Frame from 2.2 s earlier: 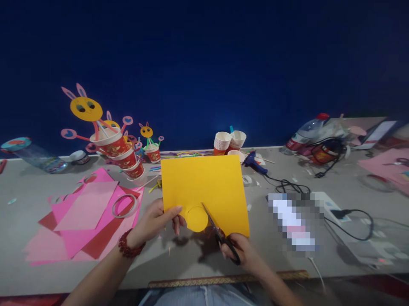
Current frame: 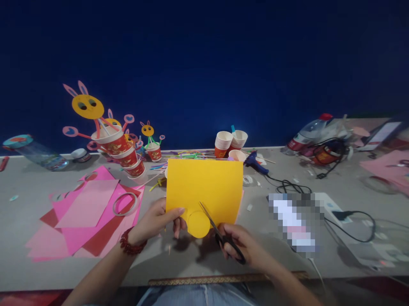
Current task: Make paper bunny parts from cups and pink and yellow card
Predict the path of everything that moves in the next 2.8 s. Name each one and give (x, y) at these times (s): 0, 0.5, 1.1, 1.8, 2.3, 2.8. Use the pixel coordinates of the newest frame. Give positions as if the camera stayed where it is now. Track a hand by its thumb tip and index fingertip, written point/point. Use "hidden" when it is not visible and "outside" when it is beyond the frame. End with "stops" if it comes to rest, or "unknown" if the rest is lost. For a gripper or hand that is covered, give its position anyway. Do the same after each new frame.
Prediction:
left hand: (194, 210)/(193, 226) (195, 209)/(193, 223) (196, 208)/(189, 228) (197, 209)/(188, 230) (195, 209)/(187, 229) (194, 208)/(197, 205)

